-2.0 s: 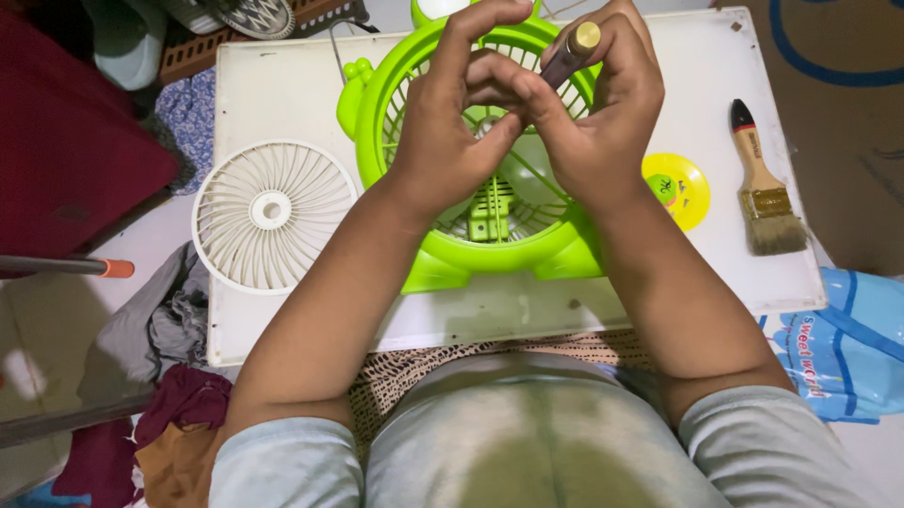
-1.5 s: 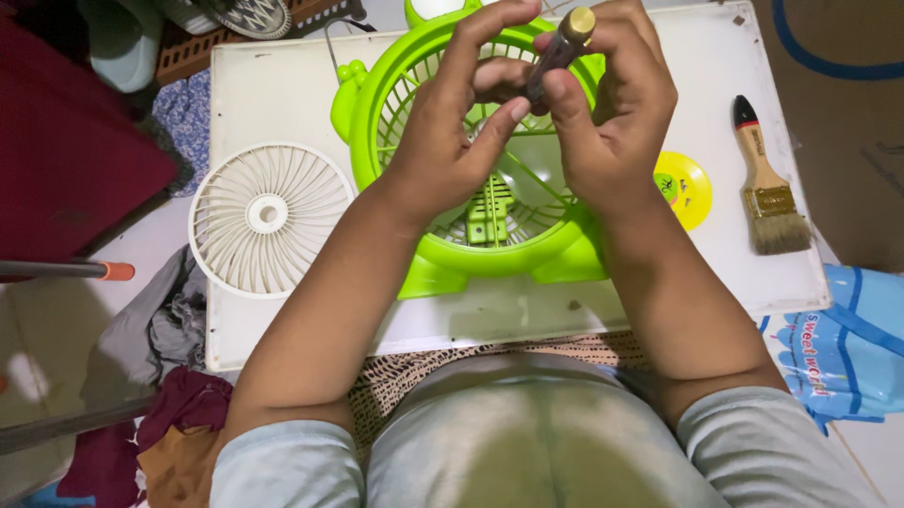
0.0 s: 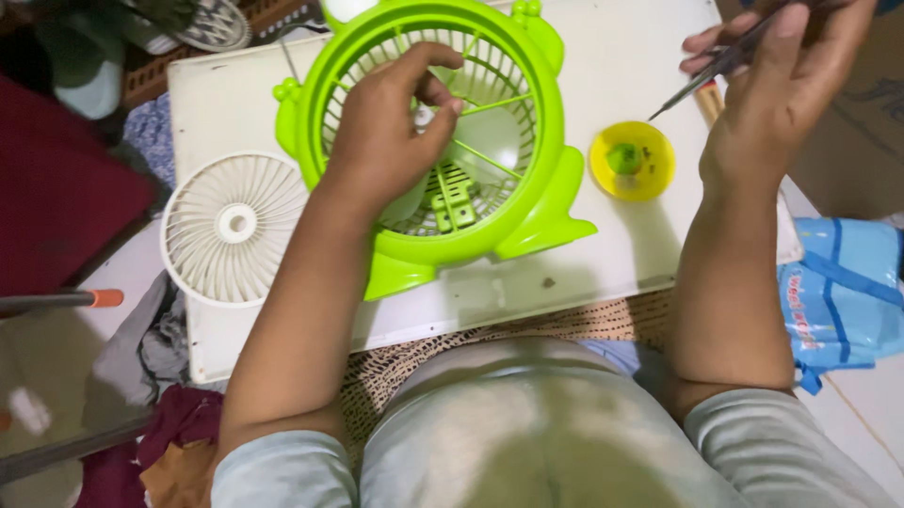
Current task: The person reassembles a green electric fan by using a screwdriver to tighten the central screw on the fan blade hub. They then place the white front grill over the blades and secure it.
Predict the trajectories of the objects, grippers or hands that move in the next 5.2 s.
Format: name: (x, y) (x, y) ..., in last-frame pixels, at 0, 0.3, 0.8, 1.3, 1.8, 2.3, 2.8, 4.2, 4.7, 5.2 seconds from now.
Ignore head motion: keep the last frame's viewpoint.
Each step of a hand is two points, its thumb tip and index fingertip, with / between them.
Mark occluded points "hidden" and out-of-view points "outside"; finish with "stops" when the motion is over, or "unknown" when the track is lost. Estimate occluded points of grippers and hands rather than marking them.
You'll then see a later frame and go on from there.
screwdriver with dark translucent handle and gold cap: (734, 56) (736, 115) (674, 153) (665, 150) (673, 140) (669, 145) (686, 115) outside outside (482, 32)
tiny metal screw: hidden hidden hidden hidden hidden hidden hidden (428, 20) (433, 45) (426, 117)
left hand: (455, 105)/(455, 63) (457, 106)/(459, 66) (451, 106)/(459, 71) (446, 99)/(457, 71) (437, 78)/(434, 45) (441, 78)/(439, 45) (444, 75)/(441, 42) (424, 116)/(400, 61) (427, 119)/(408, 70) (425, 127)/(411, 65)
right hand: (787, 18)/outside (711, 113)/(725, 108) (656, 174)/(673, 157) (654, 172)/(667, 157) (663, 157)/(674, 142) (663, 165)/(667, 142) (663, 132)/(672, 116) outside outside outside/(482, 19)

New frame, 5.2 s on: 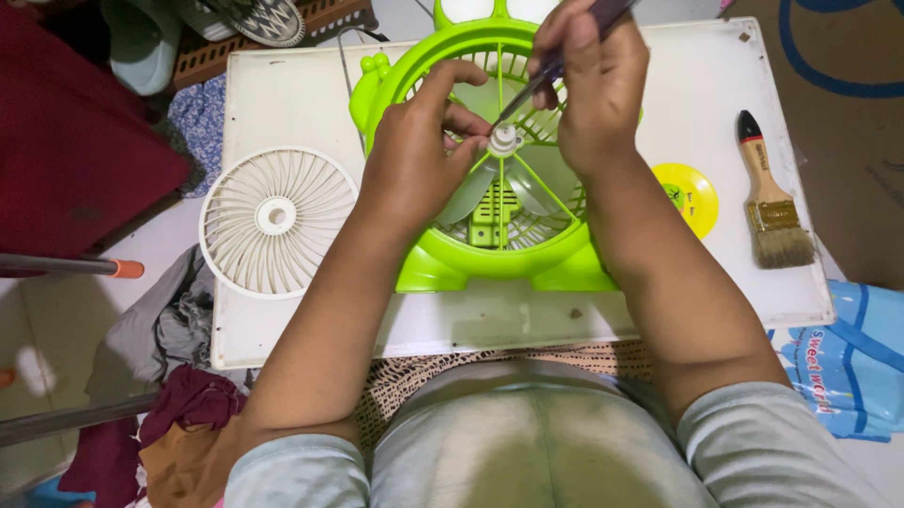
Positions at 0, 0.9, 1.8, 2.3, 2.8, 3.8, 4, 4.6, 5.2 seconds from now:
screwdriver with dark translucent handle and gold cap: (558, 59) (544, 57) (506, 49) (503, 67) (517, 41) (514, 62) (509, 49) (532, 92) (527, 85)
green frog-shaped fan: (500, 150) (500, 150) (500, 150) (500, 150) (504, 142) (493, 171) (493, 171) (500, 178) (498, 180)
left hand: (484, 142)/(483, 82) (482, 141)/(483, 86) (485, 136)/(484, 70) (496, 129)/(488, 63) (501, 6)/outside (551, 72)/(486, 14) (529, 65)/outside (554, 119)/(486, 12) (520, 109)/(502, 26)
right hand: (587, 21)/(557, 47) (528, 59)/(519, 75) (501, 63)/(504, 44) (475, 84)/(524, 65) (492, 56)/(536, 39) (481, 100)/(536, 80) (502, 113)/(525, 88) (510, 149)/(511, 132) (511, 143)/(501, 107)

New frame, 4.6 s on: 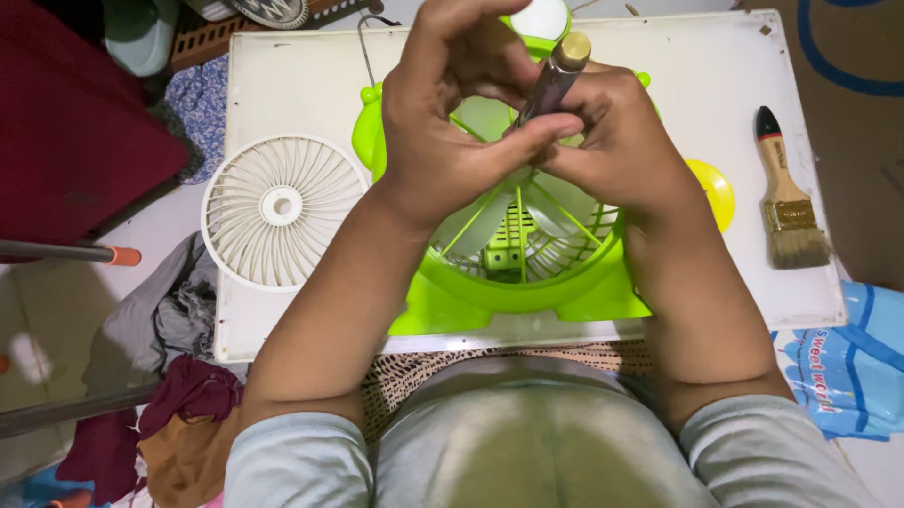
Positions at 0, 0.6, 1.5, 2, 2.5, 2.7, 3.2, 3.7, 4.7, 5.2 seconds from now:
screwdriver with dark translucent handle and gold cap: (548, 93) (545, 86) (531, 76) (572, 77) (540, 114) (552, 114) (538, 100) (505, 102) (513, 99) hidden
green frog-shaped fan: (511, 181) (510, 183) (515, 177) (513, 178) (508, 181) (511, 181) (495, 176) (511, 157) stops
left hand: (573, 123)/(507, 9) (539, 113)/(524, 25) (567, 70)/outside (567, 96)/(535, 4) (589, 127)/(545, 38) (584, 136)/(549, 44) (545, 128)/(506, 35) (500, 136)/(492, 48) (483, 163)/(487, 130) (472, 148)/(480, 108)
right hand: (521, 150)/(523, 133) (524, 145)/(514, 107) (528, 146)/(527, 128) (525, 148)/(521, 86) (510, 156)/(508, 103) (519, 166)/(504, 86) (546, 122)/(523, 70) (539, 104)/(529, 77) (543, 89)/(524, 63) unknown

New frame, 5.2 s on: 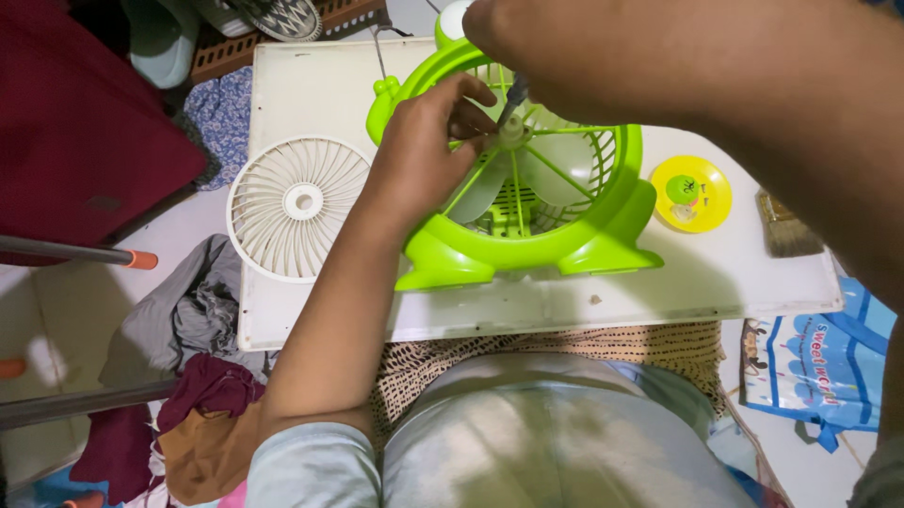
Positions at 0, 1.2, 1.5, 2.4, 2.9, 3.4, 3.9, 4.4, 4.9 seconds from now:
screwdriver with dark translucent handle and gold cap: hidden (514, 51) (526, 60) (576, 104) (526, 107) (547, 102) (552, 87) (543, 91) (551, 95)
left hand: (479, 145)/(486, 105) (513, 75)/outside (525, 90)/outside (551, 135)/(513, 30) (545, 129)/(487, 34) (533, 137)/(507, 33) (537, 134)/(490, 36) (527, 134)/(495, 36) (542, 128)/(494, 42)

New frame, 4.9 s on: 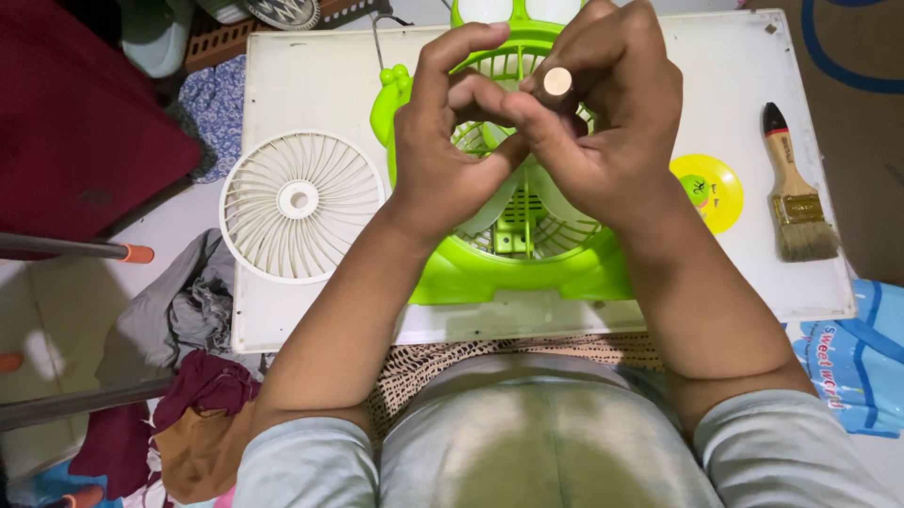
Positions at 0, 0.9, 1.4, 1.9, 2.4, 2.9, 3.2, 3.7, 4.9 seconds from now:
screwdriver with dark translucent handle and gold cap: (551, 93) (530, 95) (551, 96) (539, 88) (552, 82) (541, 91) (542, 84) (543, 96) (573, 91)
left hand: (542, 127)/(492, 39) (540, 127)/(489, 41) (533, 134)/(517, 23) (542, 128)/(488, 18) (531, 129)/(497, 31) (522, 133)/(490, 21) (534, 133)/(480, 24) (527, 132)/(501, 27) (536, 130)/(505, 23)
right hand: (514, 103)/(568, 71) (506, 100)/(533, 65) (577, 85)/(542, 59) (510, 96)/(556, 65) (576, 73)/(571, 22) (546, 93)/(563, 41) (511, 90)/(553, 60) (560, 105)/(542, 26) (536, 102)/(563, 69)

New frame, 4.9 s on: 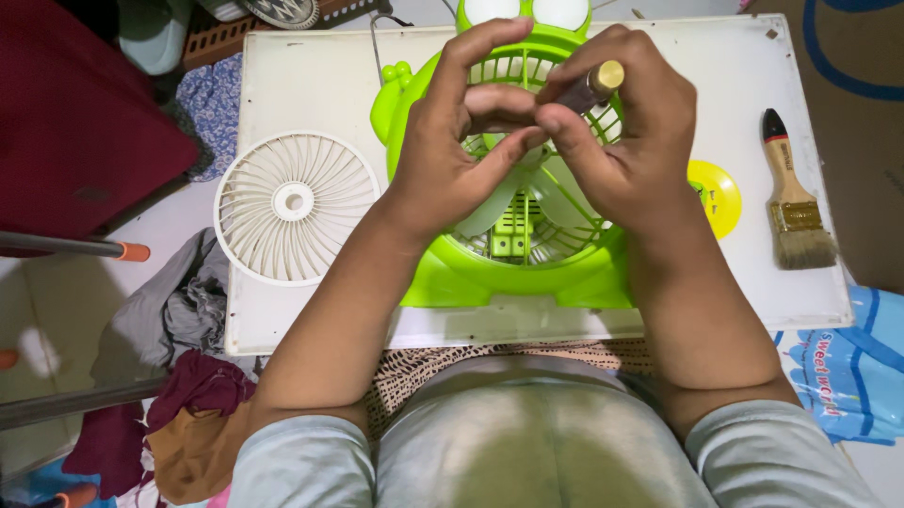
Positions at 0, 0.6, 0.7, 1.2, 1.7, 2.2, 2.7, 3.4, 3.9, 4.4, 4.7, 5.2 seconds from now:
screwdriver with dark translucent handle and gold cap: (579, 95) (677, 74) (719, 67) (715, 64) (677, 73) (651, 61) (635, 53) (576, 78) (829, 82) (692, 195) (710, 185) (632, 53)
small white plastic cap: hidden hidden hidden hidden hidden (703, 214) (703, 214) (703, 214) (703, 214) (696, 207) (693, 204) (587, 81)
left hand: (541, 133)/(512, 26) (510, 126)/(508, 36) (513, 135)/(517, 40) (530, 162)/(554, 47) (530, 163)/(556, 54) (529, 164)/(555, 59) (530, 159)/(551, 60) (531, 156)/(552, 71) (521, 160)/(544, 82) (519, 156)/(543, 86) (522, 158)/(545, 85) (552, 162)/(530, 61)
right hand: (542, 105)/(570, 72) (731, 51)/(717, 31) (790, 37)/(748, 24) (799, 36)/(749, 26) (717, 54)/(695, 41) (631, 73)/(625, 48) (638, 76)/(596, 104) (570, 102)/(554, 81) (841, 54)/(825, 53) (678, 220)/(696, 204) (691, 204)/(710, 189) (591, 86)/(588, 50)

